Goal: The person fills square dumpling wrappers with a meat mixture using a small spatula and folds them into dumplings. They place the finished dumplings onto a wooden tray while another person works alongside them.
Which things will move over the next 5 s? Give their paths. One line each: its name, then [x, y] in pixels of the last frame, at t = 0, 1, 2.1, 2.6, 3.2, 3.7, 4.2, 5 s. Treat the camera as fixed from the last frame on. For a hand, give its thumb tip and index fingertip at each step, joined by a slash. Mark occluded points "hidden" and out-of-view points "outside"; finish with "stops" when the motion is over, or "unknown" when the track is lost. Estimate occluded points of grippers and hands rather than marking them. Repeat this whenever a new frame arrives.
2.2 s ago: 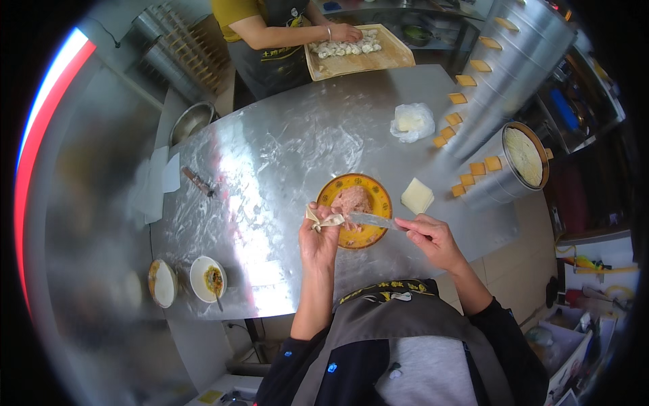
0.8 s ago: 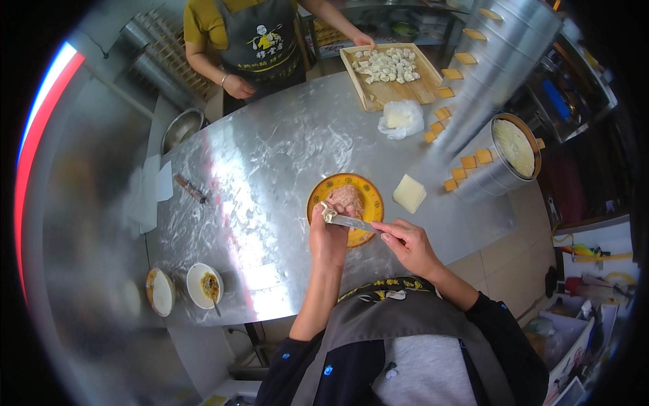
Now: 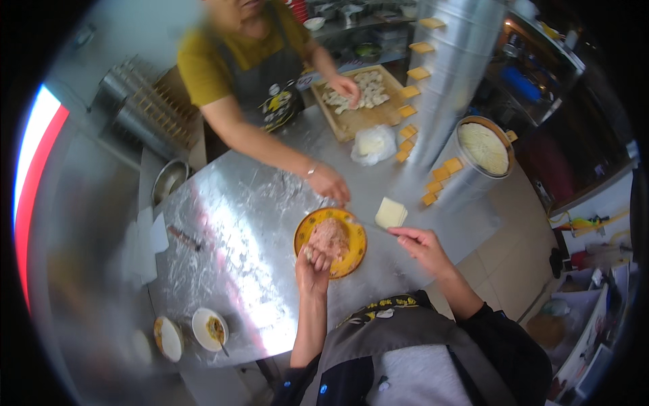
small metal spatula: [373, 227] [423, 216] [383, 201] [348, 219] [345, 217] [343, 216] [279, 207] [279, 207]
yellow bowl of meat filling: [331, 243] [331, 243] [331, 243] [331, 243] [332, 246] [309, 238] [305, 221] [307, 229]
folded meat dumpling: [310, 255] [357, 144] [387, 113] stops
left hand: [304, 245]/[309, 255] [367, 135]/[369, 129] [300, 264]/[306, 260] [303, 289]/[308, 286] [324, 280]/[318, 271] [312, 273]/[301, 266] [310, 259]/[310, 257] [285, 236]/[289, 234]
right hand: [401, 239]/[391, 229] [437, 233]/[429, 233] [389, 212]/[390, 211] [366, 220]/[365, 216] [360, 188]/[365, 184] [360, 222]/[362, 221] [330, 183]/[321, 163] [342, 205]/[337, 188]

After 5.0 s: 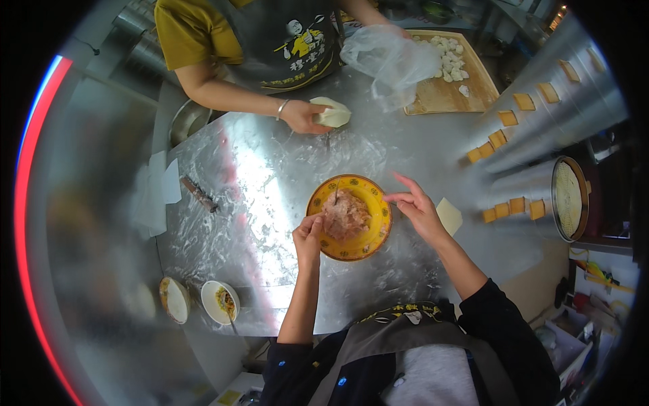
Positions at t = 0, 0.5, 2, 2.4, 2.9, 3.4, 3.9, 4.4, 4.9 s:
stack of square wrappers: [447, 217] [447, 217] [409, 171] stops
square dumpling wrapper: hidden hidden hidden hidden [402, 239] [356, 275] [359, 279] [365, 291] [366, 297]
left hand: [319, 219]/[324, 215] [328, 212]/[330, 198] [335, 281]/[340, 274] [337, 281]/[342, 275] [347, 267]/[370, 252] [330, 276]/[357, 259] [348, 282]/[358, 266] [352, 283]/[361, 262] [354, 286]/[368, 268]
right hand: [400, 202]/[396, 177] [348, 189]/[340, 169] [411, 182]/[413, 173] [408, 172]/[408, 172] [412, 215]/[404, 217] [365, 277]/[361, 267] [375, 270]/[373, 266] [381, 274]/[375, 272] [374, 267]/[376, 258]

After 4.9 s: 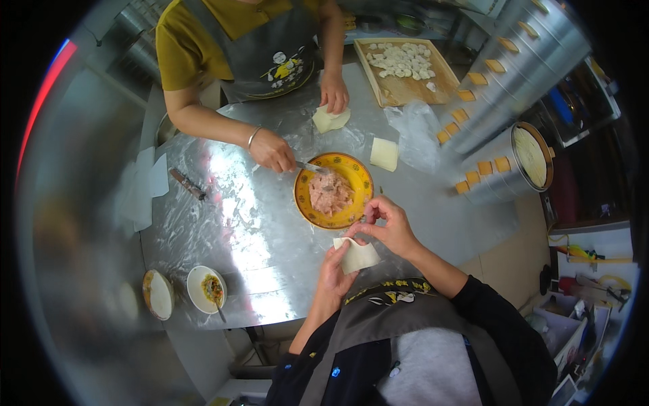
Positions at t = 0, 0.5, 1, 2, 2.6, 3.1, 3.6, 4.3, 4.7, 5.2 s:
small metal spatula: [330, 189] [345, 198] [357, 205] [348, 205] [356, 201] [358, 215] [362, 222] [344, 213] [362, 222] [363, 218]
square dumpling wrapper: [357, 255] [347, 260] [349, 259] [339, 248] [339, 249] [337, 255] [337, 222] [312, 209] [315, 221] [309, 215]
left hand: [345, 242]/[356, 228] [337, 248]/[344, 238] [337, 249]/[344, 238] [327, 241]/[335, 230] [327, 242]/[336, 232] [325, 248]/[332, 236] [322, 217]/[334, 203] [291, 197]/[312, 185] [304, 203]/[310, 211] [290, 202]/[301, 202]
right hand: [361, 224]/[362, 215] [327, 186]/[329, 183] [373, 203]/[368, 201] [360, 210]/[343, 205] [374, 204]/[362, 201] [381, 215]/[373, 217] [385, 237]/[377, 225] [372, 225]/[361, 208] [403, 230]/[392, 214] [401, 231]/[391, 215]

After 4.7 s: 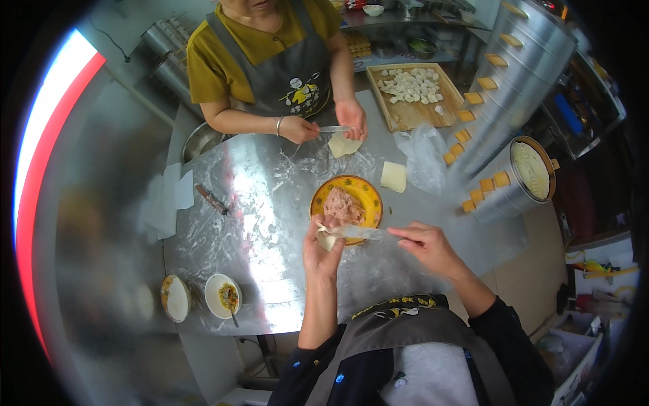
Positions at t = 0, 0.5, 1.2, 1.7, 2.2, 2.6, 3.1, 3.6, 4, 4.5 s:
small metal spatula: [363, 233] [365, 231] [363, 229] [352, 241] [362, 234] [425, 202] [445, 196] [391, 175] [390, 166] [364, 223]
square dumpling wrapper: [327, 235] [320, 230] [338, 226] [323, 218] [339, 227] [342, 238] [415, 116] stops
square dumpling wrapper: hidden hidden hidden hidden hidden hidden hidden hidden [388, 189] [351, 266]
left hand: [315, 217]/[320, 225] [302, 216]/[312, 215] [331, 211]/[343, 216] [310, 206]/[320, 206] [328, 212]/[338, 217] [338, 221]/[343, 228] [363, 130]/[366, 135] [333, 223]/[341, 222] [351, 211]/[371, 205] [342, 262]/[350, 257]
right hand: [403, 243]/[393, 228] [402, 245]/[392, 229] [392, 244]/[383, 229] [389, 255]/[379, 240] [388, 245]/[380, 233] [447, 224]/[442, 211] [442, 204]/[440, 201] [394, 182]/[399, 183] [393, 186]/[392, 191] [388, 228]/[379, 219]

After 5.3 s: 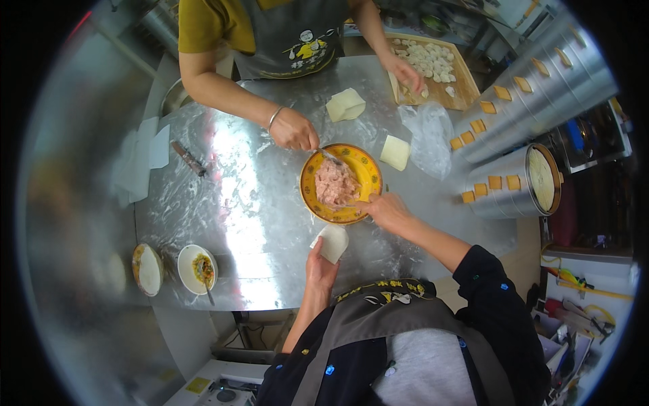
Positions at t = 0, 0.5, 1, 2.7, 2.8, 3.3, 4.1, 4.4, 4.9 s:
small metal spatula: [350, 206] [344, 213] [351, 204] [364, 212] [366, 212] [354, 224] [359, 210] [371, 213] [368, 222]
square dumpling wrapper: [331, 243] [328, 242] [328, 241] [327, 220] [335, 214] [336, 213] [325, 189] [335, 195] [314, 191]
left hand: [320, 238]/[329, 232] [319, 237]/[327, 230] [317, 237]/[326, 230] [315, 220]/[326, 210] [322, 214]/[334, 202] [320, 212]/[335, 200] [313, 184]/[336, 188] [328, 186]/[341, 193] [307, 185]/[321, 177]
right hand: [373, 209]/[357, 201] [366, 217]/[358, 212] [367, 214]/[356, 207] [393, 217]/[384, 215] [391, 222]/[382, 217] [379, 244]/[371, 228] [390, 223]/[382, 209] [402, 222]/[391, 210] [402, 236]/[396, 221]

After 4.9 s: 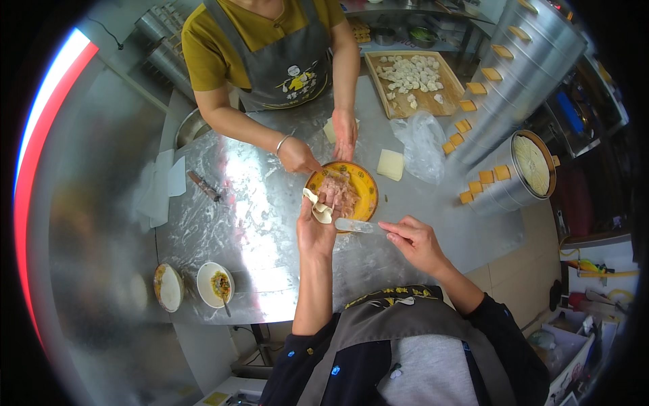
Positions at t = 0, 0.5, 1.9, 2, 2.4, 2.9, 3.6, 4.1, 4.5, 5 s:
small metal spatula: [360, 226] [356, 223] [424, 192] [447, 191] [420, 167] [388, 141] [385, 197] [358, 218] [341, 219] [341, 221]
square dumpling wrapper: [318, 207] [329, 206] [361, 194] [375, 152] [420, 103] stops
square dumpling wrapper: hidden hidden hidden hidden hidden [386, 172] [361, 218] [309, 244] [325, 246] [328, 247]
square dumpling wrapper: hidden hidden hidden hidden hidden hidden [377, 225] [364, 256] stops
left hand: [305, 199]/[317, 191] [316, 195]/[327, 199] [361, 181]/[367, 177] [373, 139]/[378, 136] [331, 173]/[340, 171] [338, 211]/[352, 205] [345, 217]/[354, 208] [297, 242]/[305, 234] [315, 244]/[322, 239] [319, 244]/[327, 238]
right hand: [393, 237]/[385, 223] [383, 238]/[377, 223] [440, 211]/[437, 202] [450, 205]/[448, 200] [390, 172]/[394, 168] [398, 163]/[398, 167] [389, 222]/[386, 224] [382, 234]/[375, 220] [364, 230]/[351, 219] [360, 232]/[352, 223]

